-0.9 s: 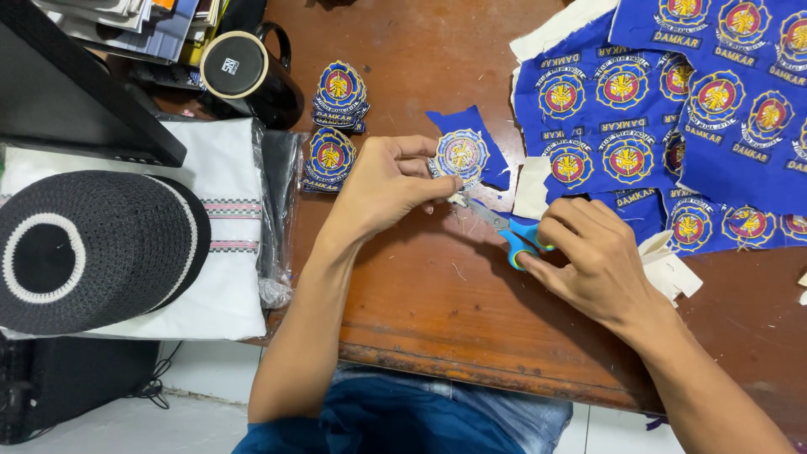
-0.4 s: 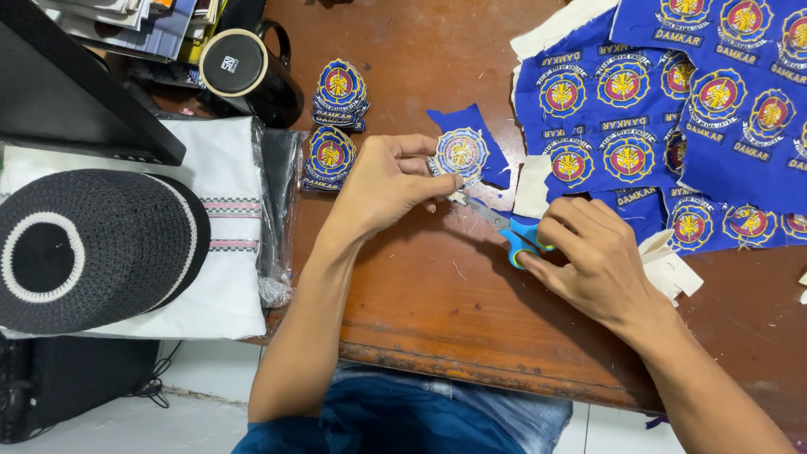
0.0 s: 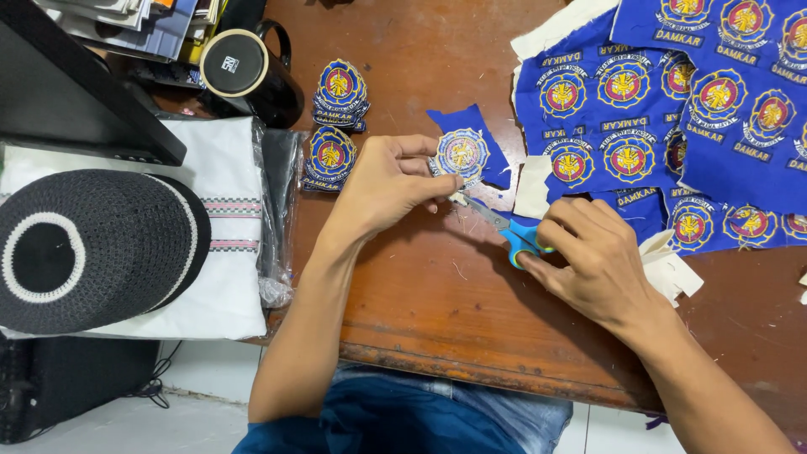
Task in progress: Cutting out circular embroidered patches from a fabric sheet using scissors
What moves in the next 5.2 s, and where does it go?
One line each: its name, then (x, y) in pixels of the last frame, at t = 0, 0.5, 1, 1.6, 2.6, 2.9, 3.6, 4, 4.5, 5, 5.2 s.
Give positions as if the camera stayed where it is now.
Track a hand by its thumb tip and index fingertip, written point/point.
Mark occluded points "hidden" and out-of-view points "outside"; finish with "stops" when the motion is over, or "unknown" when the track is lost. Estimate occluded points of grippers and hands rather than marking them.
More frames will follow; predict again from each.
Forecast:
blue-handled scissors: (507, 226) (511, 221) (508, 225) (521, 213) (573, 183) (572, 183) (597, 176) (608, 174) (588, 179) (592, 180) (609, 173)
round embroidered DAMKAR patch: (462, 154) (460, 150) (461, 151) (463, 146) (495, 170) (534, 198) (546, 187) (535, 170) (554, 189) (555, 189) (555, 181)
left hand: (462, 188)/(458, 162) (460, 182)/(455, 158) (462, 185)/(458, 158) (463, 179)/(457, 93) (503, 206)/(498, 199) (521, 252)/(515, 235) (499, 233)/(513, 199) (514, 193)/(510, 185) (539, 220)/(536, 221) (520, 195)/(523, 191) (519, 189)/(522, 183)
right hand: (516, 243)/(551, 250) (517, 240)/(555, 248) (516, 244)/(552, 246) (526, 231)/(562, 244) (549, 213)/(579, 228) (555, 214)/(591, 225) (562, 204)/(609, 228) (566, 199)/(600, 223) (565, 207)/(600, 230) (567, 211)/(603, 230) (573, 200)/(606, 221)

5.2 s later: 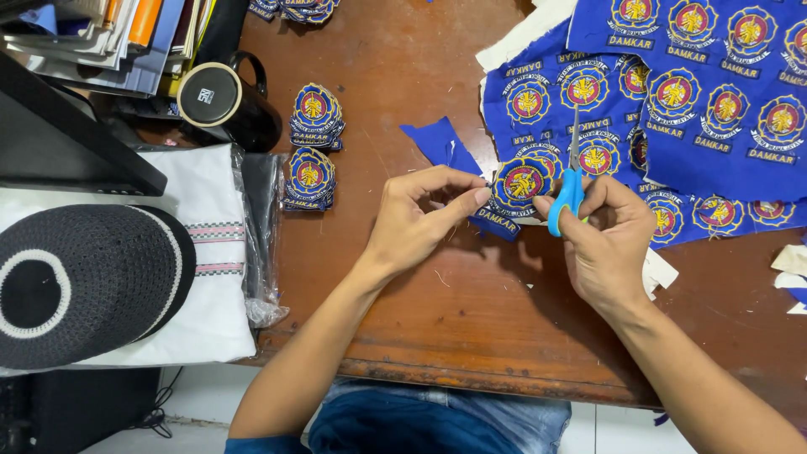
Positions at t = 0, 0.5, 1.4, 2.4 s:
blue-handled scissors: (572, 174) (566, 177) (537, 188) (503, 234)
round embroidered DAMKAR patch: (520, 185) (514, 192) (490, 200) (460, 227)
left hand: (483, 195)/(485, 189) (465, 166)/(474, 184) (470, 182)/(467, 168) (464, 194)/(464, 203)
right hand: (541, 202)/(574, 220) (537, 205)/(573, 225) (508, 222)/(524, 228) (501, 276)/(515, 264)

